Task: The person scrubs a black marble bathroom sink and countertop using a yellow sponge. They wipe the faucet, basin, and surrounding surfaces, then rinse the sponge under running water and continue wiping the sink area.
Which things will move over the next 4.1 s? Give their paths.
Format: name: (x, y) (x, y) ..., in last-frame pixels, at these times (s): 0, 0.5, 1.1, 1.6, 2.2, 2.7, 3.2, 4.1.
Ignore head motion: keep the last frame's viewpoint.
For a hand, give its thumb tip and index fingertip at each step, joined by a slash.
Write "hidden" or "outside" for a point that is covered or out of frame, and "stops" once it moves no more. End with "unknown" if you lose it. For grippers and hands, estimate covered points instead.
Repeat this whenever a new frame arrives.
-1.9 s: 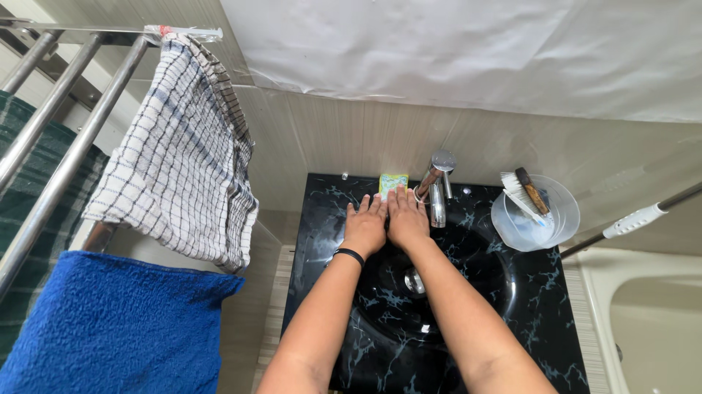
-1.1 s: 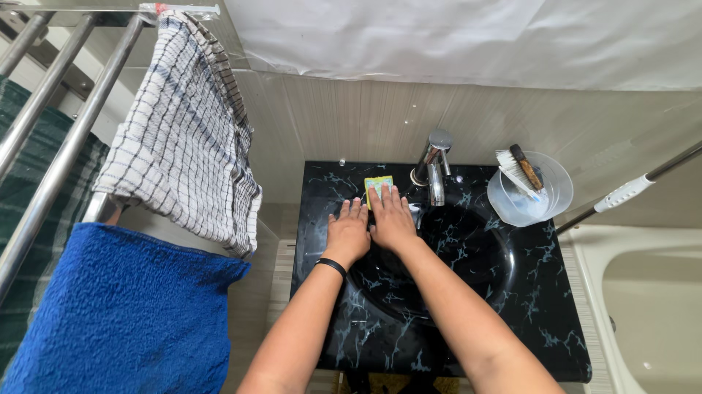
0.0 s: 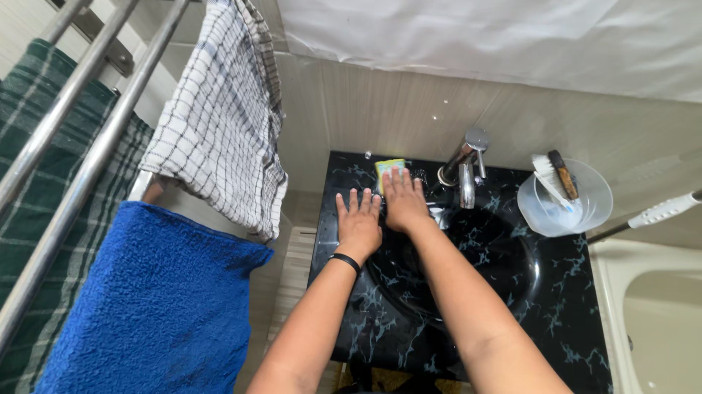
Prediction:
yellow and green sponge: (389, 171) (412, 166) (423, 171) (407, 181) (394, 160) (346, 156) (328, 184) (353, 207)
left hand: (377, 227)/(376, 194) (366, 236)/(360, 204) (364, 243)/(358, 212) (366, 245)/(359, 214) (370, 235)/(360, 203) (370, 234)/(359, 203) (365, 249)/(348, 221) (359, 266)/(344, 235)
right hand: (388, 212)/(387, 171) (409, 205)/(410, 168) (416, 202)/(421, 172) (407, 213)/(406, 179) (396, 197)/(387, 161) (355, 191)/(343, 156) (344, 216)/(326, 193) (352, 234)/(349, 207)

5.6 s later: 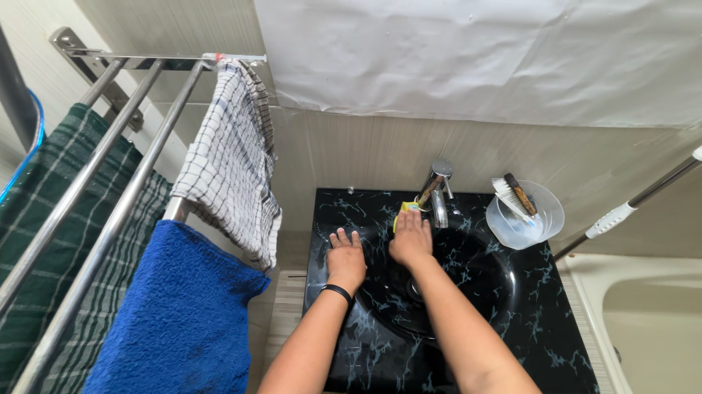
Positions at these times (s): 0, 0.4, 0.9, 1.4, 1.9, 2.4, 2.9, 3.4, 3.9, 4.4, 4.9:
yellow and green sponge: (407, 211) (402, 216) (398, 194) (344, 224) (328, 224) (327, 239) (375, 211) (418, 211) (373, 230) (345, 242) (326, 246)
left hand: (362, 265)/(353, 231) (365, 262)/(360, 229) (370, 260)/(365, 225) (351, 257)/(341, 228) (330, 248)/(320, 227) (337, 264)/(330, 242) (375, 233)/(378, 211) (414, 235)/(423, 214) (368, 254)/(375, 235) (342, 265)/(344, 246) (328, 270)/(321, 250)
right hand: (396, 241)/(402, 210) (397, 251)/(398, 216) (396, 223)/(394, 194) (350, 257)/(345, 225) (339, 250)/(329, 228) (346, 275)/(334, 251) (376, 240)/(379, 217) (406, 251)/(422, 218) (379, 274)/(375, 241) (358, 283)/(348, 252) (337, 287)/(328, 254)

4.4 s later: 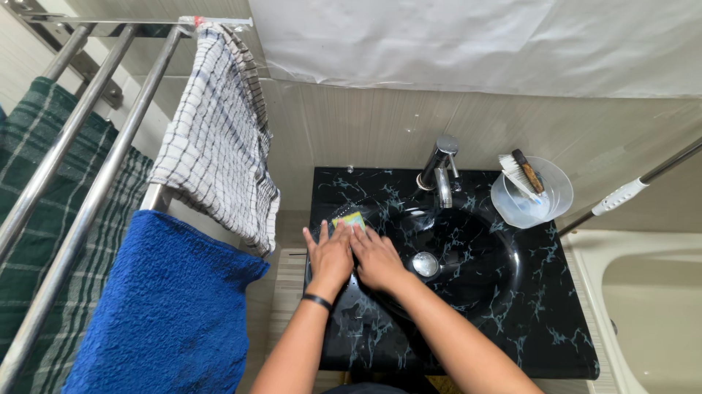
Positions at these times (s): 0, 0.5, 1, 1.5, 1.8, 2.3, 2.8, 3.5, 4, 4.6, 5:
yellow and green sponge: (350, 223) (331, 228) (333, 184) (337, 166) (354, 167) (401, 175) (364, 201) (345, 253) (382, 226) (420, 219) (408, 216)
left hand: (347, 247)/(349, 228) (332, 252)/(326, 232) (333, 203)/(328, 186) (337, 184)/(332, 166) (352, 188)/(351, 168) (394, 198)/(399, 177) (364, 224)/(364, 204) (347, 280)/(344, 255) (377, 250)/(382, 228) (405, 240)/(411, 222) (400, 240)/(406, 221)
right hand: (364, 265)/(353, 234) (342, 269)/(332, 236) (337, 215)/(334, 191) (340, 190)/(339, 170) (355, 194)/(356, 172) (396, 203)/(405, 181) (366, 232)/(370, 204) (353, 296)/(351, 257) (376, 267)/(380, 237) (399, 253)/(410, 226) (401, 254)/(407, 223)

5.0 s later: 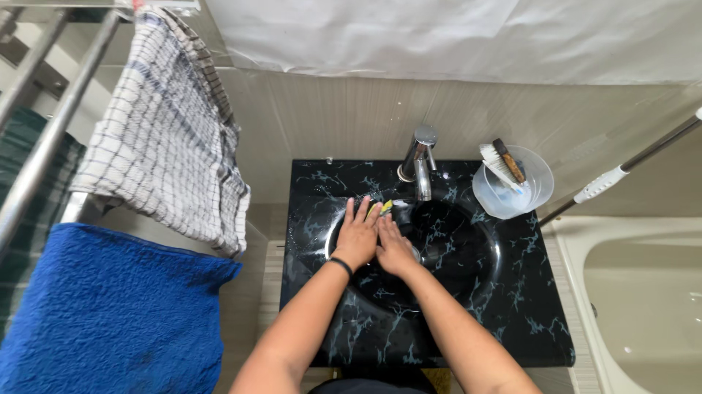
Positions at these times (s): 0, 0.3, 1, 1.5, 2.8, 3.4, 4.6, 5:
yellow and green sponge: (383, 209) (333, 223) (317, 284) (356, 301) (301, 319) (407, 325) (301, 352) (281, 359)
left hand: (375, 235)/(380, 214) (338, 262)/(332, 233) (328, 315)/(318, 290) (364, 334)/(358, 306) (315, 350)/(302, 322) (405, 357)/(407, 323) outside/(302, 363) outside/(278, 373)
right hand: (377, 248)/(382, 216) (342, 266)/(339, 229) (337, 328)/(325, 290) (373, 350)/(367, 306) (320, 355)/(308, 315) (415, 369)/(413, 322) outside/(311, 356) outside/(281, 369)

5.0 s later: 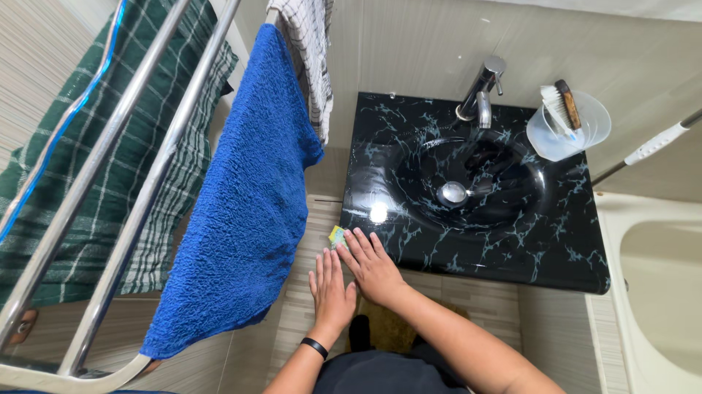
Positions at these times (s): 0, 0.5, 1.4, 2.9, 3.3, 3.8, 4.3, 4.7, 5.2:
yellow and green sponge: (339, 238) (341, 263) (462, 269) (542, 260) (534, 242) (567, 251) (589, 262) (584, 276) (586, 282)
left hand: (353, 285)/(333, 251) (363, 282)/(357, 261) (477, 303)/(469, 277) (518, 303)/(534, 270) (517, 277)/(523, 240) (547, 290)/(559, 254) (556, 300)/(580, 265) (565, 295)/(587, 279) (560, 293)/(577, 288)
right hand: (355, 278)/(339, 243) (371, 292)/(357, 271) (482, 312)/(475, 278) (521, 315)/(547, 268) (516, 301)/(535, 246) (545, 303)/(568, 256) (558, 308)/(590, 267) (525, 297)/(581, 284) (577, 289)/(576, 290)

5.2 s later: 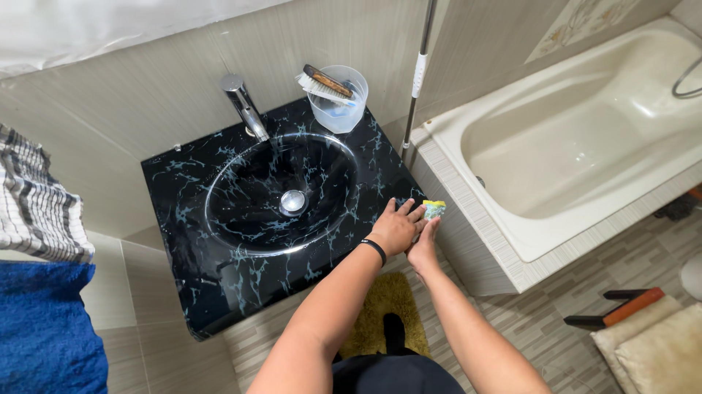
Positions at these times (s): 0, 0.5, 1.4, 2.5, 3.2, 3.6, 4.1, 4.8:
yellow and green sponge: (432, 209) (406, 239) (393, 201) (370, 143) (358, 153) (363, 178) (357, 181) (293, 231)
left hand: (415, 233)/(427, 219) (386, 259)/(393, 248) (374, 245)/(382, 212) (379, 173)/(372, 150) (363, 183)/(353, 168) (371, 208)/(356, 191) (358, 204)/(351, 193) (294, 244)/(288, 232)
right hand: (428, 220)/(436, 216) (375, 262)/(389, 238) (385, 245)/(397, 197) (383, 171)/(373, 143) (367, 176)/(356, 154) (373, 203)/(359, 180) (361, 204)/(353, 184) (301, 246)/(295, 227)

